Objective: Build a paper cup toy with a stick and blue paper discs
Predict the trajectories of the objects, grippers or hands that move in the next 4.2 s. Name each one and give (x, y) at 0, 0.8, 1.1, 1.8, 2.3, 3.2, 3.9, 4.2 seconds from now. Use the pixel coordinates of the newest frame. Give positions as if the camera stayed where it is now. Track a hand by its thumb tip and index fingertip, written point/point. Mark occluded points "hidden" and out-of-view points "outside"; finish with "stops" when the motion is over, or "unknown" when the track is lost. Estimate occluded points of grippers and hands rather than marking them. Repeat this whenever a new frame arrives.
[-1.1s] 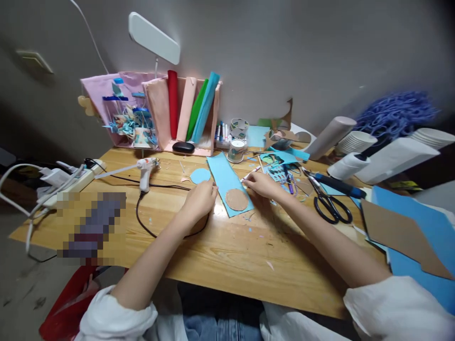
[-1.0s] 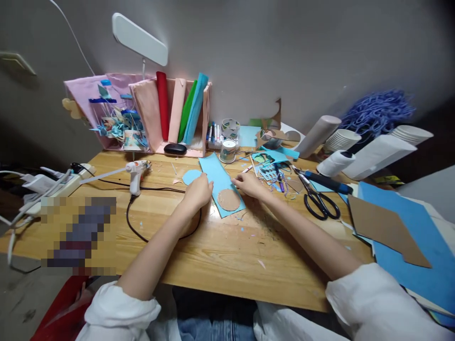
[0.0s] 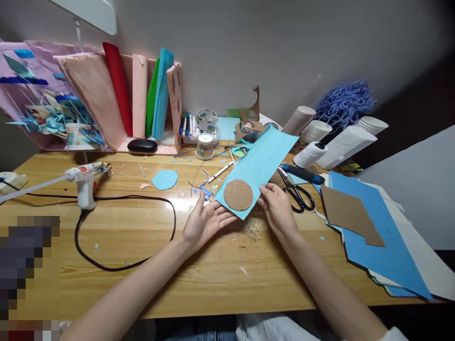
light blue crepe paper strip: (259, 166) (260, 172) (267, 168) (216, 185) (224, 171) (275, 185) (276, 179) (271, 187)
round cardboard disc: (238, 194) (230, 195) (229, 195) (228, 208) (229, 198) (221, 194) (227, 199) (227, 198)
left hand: (206, 189)/(236, 198) (216, 199)/(223, 198) (216, 198)/(223, 197) (210, 196)/(215, 192) (211, 195)/(220, 192) (208, 188)/(220, 184) (219, 221)/(232, 198) (222, 216)/(234, 198)
right hand: (260, 185)/(262, 186) (251, 195)/(253, 188) (249, 199)/(248, 199) (241, 212)/(234, 189) (251, 207)/(241, 193) (263, 201)/(250, 197) (255, 198)/(248, 201) (252, 203)/(245, 193)

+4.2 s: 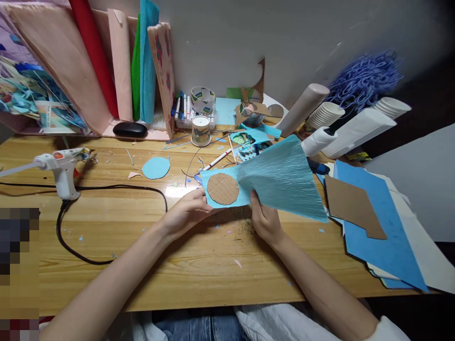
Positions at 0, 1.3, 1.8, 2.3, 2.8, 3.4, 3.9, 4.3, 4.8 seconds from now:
light blue crepe paper strip: (272, 178) (207, 207) (253, 166) (234, 169) (256, 174) (283, 224) (242, 182) (233, 190) (232, 195)
right hand: (249, 195)/(242, 184) (232, 213)/(221, 184) (235, 203)/(228, 197) (231, 204)/(233, 198) (230, 205)/(230, 195) (256, 206)/(242, 203) (233, 208)/(234, 204) (233, 202)/(232, 207) (229, 209)/(226, 209)

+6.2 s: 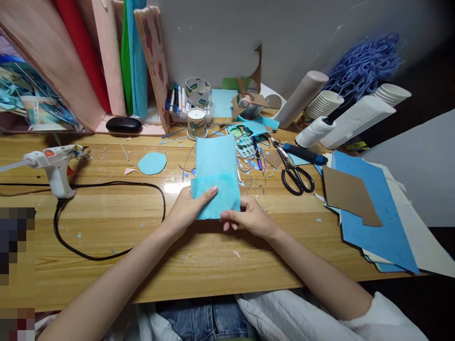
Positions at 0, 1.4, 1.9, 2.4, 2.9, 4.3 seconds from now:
light blue crepe paper strip: (216, 177) (203, 176) (210, 197) (215, 221) (216, 219) (209, 224)
left hand: (218, 189)/(217, 193) (213, 182)/(214, 187) (177, 162)/(191, 163) (229, 214)/(233, 213) (227, 207)/(233, 212) (222, 205)/(225, 205)
right hand: (219, 215)/(222, 220) (225, 199)/(226, 195) (241, 188)/(244, 196) (242, 183)/(240, 198) (237, 192)/(235, 204) (237, 188)/(239, 206)

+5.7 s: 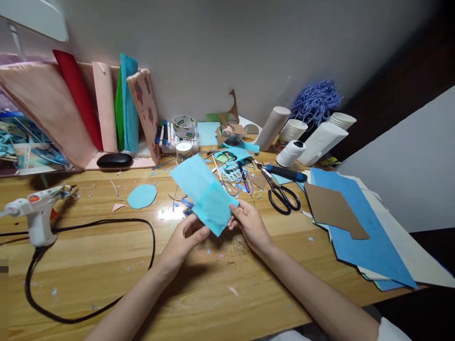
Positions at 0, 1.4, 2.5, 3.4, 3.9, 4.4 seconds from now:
light blue crepe paper strip: (203, 192) (173, 203) (177, 202) (182, 195) (182, 190) (182, 194)
black scissors: (279, 192) (227, 241) (227, 243) stops
left hand: (205, 220)/(214, 217) (189, 207)/(189, 209) (194, 213)/(192, 213) (193, 208)/(190, 210) (189, 206)/(188, 206) (181, 201)/(182, 200)
right hand: (227, 205)/(228, 212) (236, 234)/(210, 252) (241, 241)/(217, 253) (234, 251)/(219, 252) (249, 246)/(213, 256) (234, 248)/(218, 257)

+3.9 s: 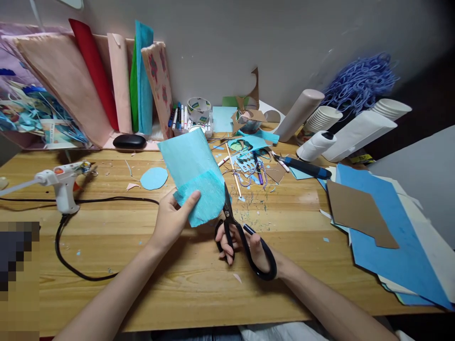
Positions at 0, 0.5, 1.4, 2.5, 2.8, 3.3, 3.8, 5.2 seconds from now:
light blue crepe paper strip: (193, 174) (192, 178) (195, 182) (215, 173) (221, 183) (214, 185) (217, 190) (224, 212)
round cardboard disc: (203, 197) (195, 195) (197, 199) (199, 187) (206, 196) (196, 195) stops
left hand: (199, 191)/(197, 191) (191, 185)/(192, 184) (196, 189)/(197, 189) (196, 191)/(196, 187) (203, 198)/(202, 198) (205, 196)/(203, 187) (204, 198)/(205, 193) (199, 191)/(202, 190)
right hand: (259, 238)/(219, 243) (242, 238)/(224, 243) (236, 235)/(229, 243) (249, 230)/(227, 242) (252, 225)/(224, 241) (244, 239)/(224, 245) (238, 235)/(228, 242) (240, 238)/(225, 241)

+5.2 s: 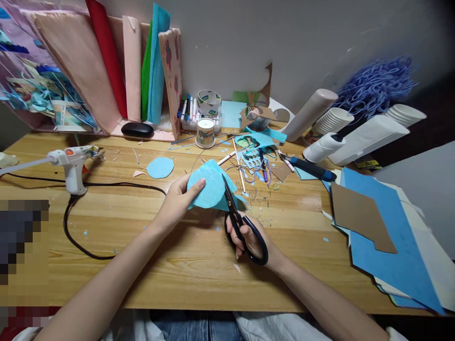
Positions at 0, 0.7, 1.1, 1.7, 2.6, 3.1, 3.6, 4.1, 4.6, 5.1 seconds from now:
round cardboard disc: (206, 186) (201, 187) (201, 189) (206, 199) (203, 197) (203, 202) (201, 200) (200, 200) (219, 197) (233, 197)
black scissors: (239, 224) (239, 226) (238, 230) (239, 228) (239, 228) (238, 231) (237, 232) (240, 225) (248, 213) (264, 204)
left hand: (207, 180)/(208, 181) (203, 176)/(204, 181) (204, 178)/(204, 181) (211, 188)/(209, 195) (211, 186)/(207, 188) (213, 190)/(208, 191) (211, 190)/(206, 193) (211, 187)/(207, 191) (221, 200)/(210, 196) (211, 188)/(224, 186)
right hand: (244, 228)/(228, 231) (243, 230)/(230, 234) (260, 232)/(223, 241) (250, 224)/(225, 235) (247, 229)/(229, 238) (259, 233)/(227, 243) (247, 230)/(225, 242) (238, 225)/(232, 233) (243, 203)/(232, 215) (242, 203)/(239, 202)

